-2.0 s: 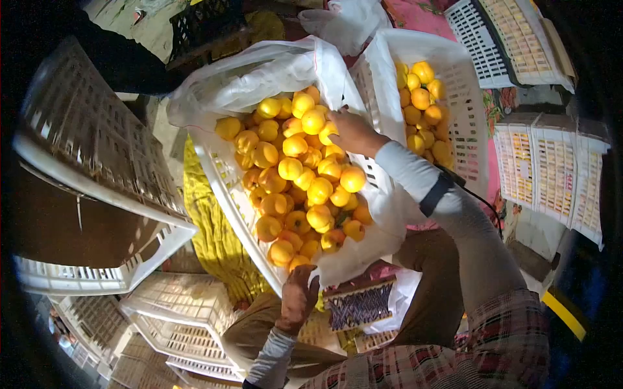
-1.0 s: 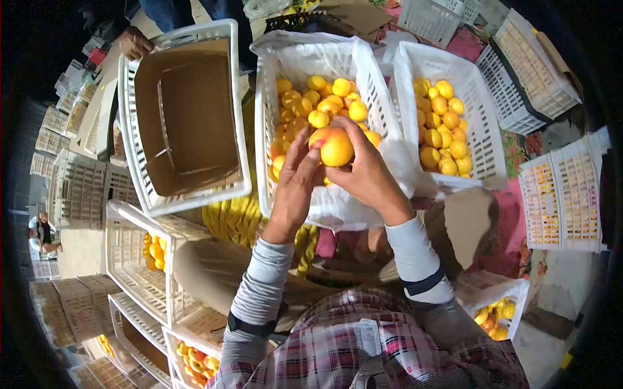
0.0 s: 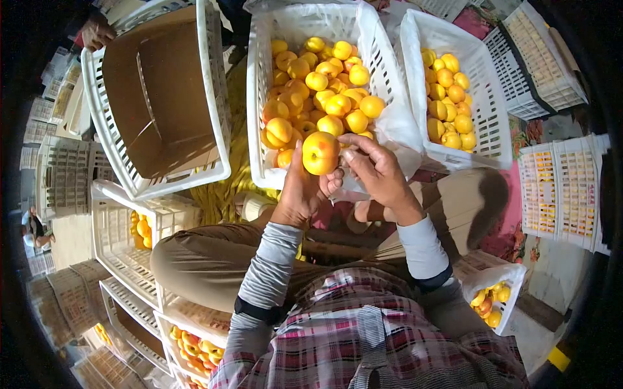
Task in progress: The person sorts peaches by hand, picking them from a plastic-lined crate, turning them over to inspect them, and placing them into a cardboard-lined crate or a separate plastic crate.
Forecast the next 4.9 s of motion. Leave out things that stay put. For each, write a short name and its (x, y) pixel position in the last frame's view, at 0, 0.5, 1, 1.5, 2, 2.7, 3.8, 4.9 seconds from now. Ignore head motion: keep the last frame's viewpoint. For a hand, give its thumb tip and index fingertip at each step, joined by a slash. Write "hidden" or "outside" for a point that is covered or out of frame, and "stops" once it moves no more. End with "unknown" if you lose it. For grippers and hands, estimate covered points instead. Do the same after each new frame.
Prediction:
yellow peach: (320, 153) (264, 171) (272, 179) (277, 186) (135, 158) (203, 176) hidden hidden
yellow peach: (330, 126) (332, 101) (302, 96) (256, 140) (117, 133) (207, 157) (188, 137) (188, 137)
yellow peach: hidden hidden hidden (308, 103) (345, 96) (329, 104) (167, 144) hidden
yellow peach: hidden hidden hidden hidden hidden hidden (319, 99) (342, 124)
left hand: (295, 141)/(332, 147) (238, 155)/(260, 148) (256, 151)/(269, 135) (260, 147)/(273, 131) (112, 146)/(122, 131) (197, 147)/(197, 143) (144, 122)/(154, 121) (321, 129)/(326, 113)
right hand: (347, 156)/(342, 143) (330, 107)/(346, 95) (312, 117)/(314, 78) (275, 163)/(267, 113) (343, 103)/(351, 92) (340, 92)/(319, 90) (314, 100)/(326, 97) (336, 145)/(357, 100)

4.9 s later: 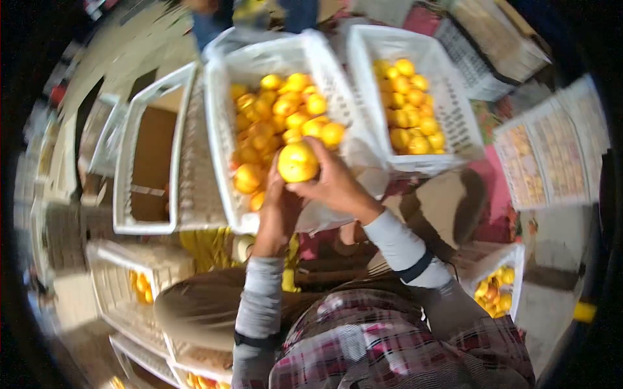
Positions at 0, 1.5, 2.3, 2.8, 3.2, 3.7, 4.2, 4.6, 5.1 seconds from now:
yellow peach: (298, 162) (252, 127) (261, 182) (139, 240) (139, 296) hidden hidden hidden hidden
yellow peach: hidden hidden (230, 137) (230, 137) (232, 128) (229, 112) (178, 164) (148, 174) hidden
left hand: (278, 172)/(283, 154) (251, 159)/(252, 152) (271, 192)/(248, 169) (157, 244)/(141, 239) (142, 295)/(134, 294) (125, 274)/(120, 269) (186, 179)/(179, 145) (147, 172)/(146, 165) (177, 191)/(178, 181)
right hand: (296, 183)/(308, 136) (247, 129)/(251, 119) (266, 157)/(266, 165) (244, 125)/(255, 124) (231, 140)/(238, 120) (242, 96)/(230, 118) (197, 134)/(184, 169) (247, 153)/(263, 141) (247, 147)/(244, 160)

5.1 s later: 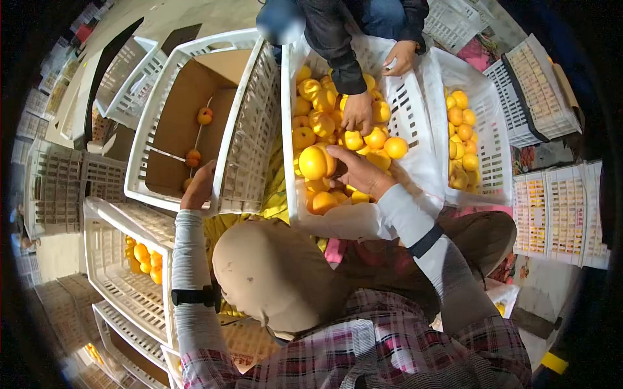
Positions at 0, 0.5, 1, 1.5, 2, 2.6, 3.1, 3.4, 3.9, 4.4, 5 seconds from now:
yellow peach: (316, 162) (200, 139) hidden hidden hidden hidden hidden hidden hidden hidden hidden
yellow peach: hidden hidden (330, 146) (226, 139) hidden hidden hidden hidden hidden hidden hidden
yellow peach: hidden hidden hidden hidden (322, 175) (256, 148) (204, 167) (209, 165) hidden hidden hidden
yellow peach: hidden hidden hidden hidden hidden hidden (328, 166) (335, 148) (301, 156) (205, 175) hidden
yellow peach: hidden hidden hidden hidden hidden hidden (305, 163) (305, 163) (306, 162) (306, 161) (278, 140)
left hand: (217, 165)/(219, 154) (212, 141)/(192, 122) (206, 148)/(203, 139) (237, 141)/(223, 124) (213, 167)/(211, 158) (241, 142)/(259, 129) (206, 165)/(201, 160) (214, 165)/(215, 156) (304, 187)/(295, 132) (209, 178)/(194, 167) (286, 158)/(270, 117)
right hand: (332, 144)/(318, 155) (310, 147)/(325, 131) (343, 131)/(323, 150) (305, 143)/(313, 162) (325, 178)/(326, 165) (321, 121)/(308, 119) (338, 177)/(336, 154) (334, 161)/(338, 135) (328, 135)/(298, 156) (305, 172)/(312, 151) (304, 118)/(291, 139)

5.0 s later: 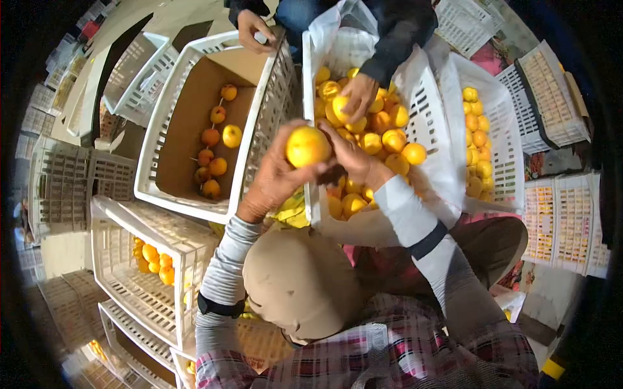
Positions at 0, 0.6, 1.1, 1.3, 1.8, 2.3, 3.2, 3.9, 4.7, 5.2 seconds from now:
yellow peach: (308, 148) (223, 165) hidden hidden hidden hidden hidden hidden hidden hidden
yellow peach: hidden (329, 184) (332, 181) (342, 141) (296, 154) (222, 176) hidden hidden hidden hidden
yellow peach: hidden hidden hidden hidden hidden (330, 202) (347, 146) (205, 160) (224, 167) hidden
left hand: (314, 167)/(297, 122) (231, 164)/(223, 157) (233, 164)/(229, 159) (231, 161)/(227, 154) (298, 172)/(279, 127) (229, 180)/(222, 168) (253, 154)/(252, 140) (177, 157)/(207, 141) (235, 174)/(236, 165) (228, 163)/(228, 158)
right hand: (330, 123)/(314, 145) (311, 199)/(320, 190) (329, 172)/(336, 164) (355, 128)/(333, 145) (314, 116)/(293, 140) (333, 212)/(336, 200) (361, 143)/(339, 148) (341, 202)/(340, 205) (371, 191)/(376, 187) (375, 202)/(380, 193)

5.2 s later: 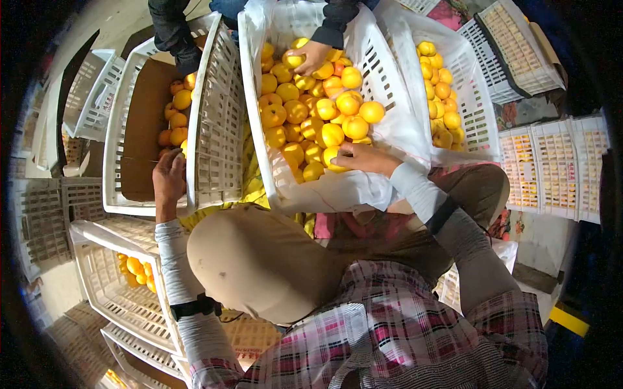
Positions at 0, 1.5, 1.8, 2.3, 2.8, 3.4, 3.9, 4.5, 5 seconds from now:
yellow peach: (336, 159) (158, 164) hidden hidden hidden hidden hidden hidden hidden
yellow peach: (372, 112) (371, 112) (365, 107) (329, 143) (296, 148) (259, 131) (136, 144) hidden hidden
yellow peach: hidden hidden hidden hidden (353, 123) (287, 159) (161, 165) hidden hidden
yellow peach: hidden hidden hidden hidden hidden hidden (332, 138) (322, 126) (300, 141)
left hand: (179, 156)/(180, 151) (164, 158)/(139, 156) (175, 164)/(156, 157) (340, 155)/(314, 129) (291, 147)/(299, 138) (234, 150)/(262, 127) (118, 164)/(140, 142) (149, 161)/(149, 154) (278, 130)/(288, 117)
right hand: (334, 166)/(340, 157) (375, 102)/(379, 91) (367, 112)/(363, 96) (349, 103)/(348, 118) (350, 127)/(358, 110) (311, 180)/(302, 137) (345, 116)/(348, 106) (316, 128)/(326, 119) (340, 92)/(346, 90)

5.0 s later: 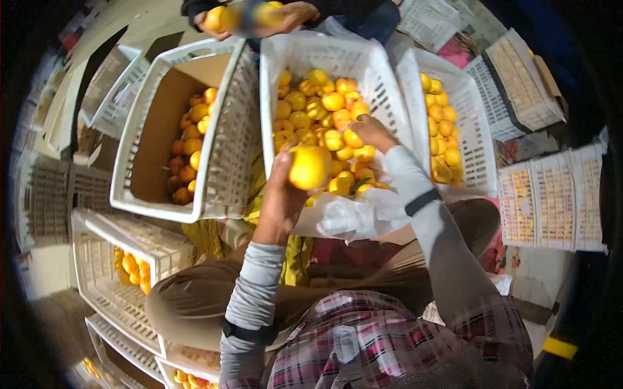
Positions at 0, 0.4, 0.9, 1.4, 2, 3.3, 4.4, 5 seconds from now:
yellow peach: (309, 167) (315, 193) (310, 194) (180, 184) (282, 166) (309, 191) hidden hidden
yellow peach: (354, 137) (348, 129) (305, 153) (171, 165) (175, 154) (175, 154) hidden hidden
yellow peach: hidden hidden hidden hidden hidden hidden (309, 135) (246, 160)
left hand: (290, 155)/(299, 144) (293, 163)/(308, 164) (281, 155)/(314, 153) (155, 181)/(175, 157) (254, 150)/(283, 145) (307, 163)/(293, 145) (218, 123)/(215, 106) (222, 135)/(244, 139)
right hand: (348, 126)/(354, 124) (345, 137)/(355, 120) (316, 153)/(303, 139) (317, 142)/(324, 124) (313, 110)/(306, 112) (317, 150)/(304, 132) (314, 128)/(302, 140) (292, 139)/(302, 128)

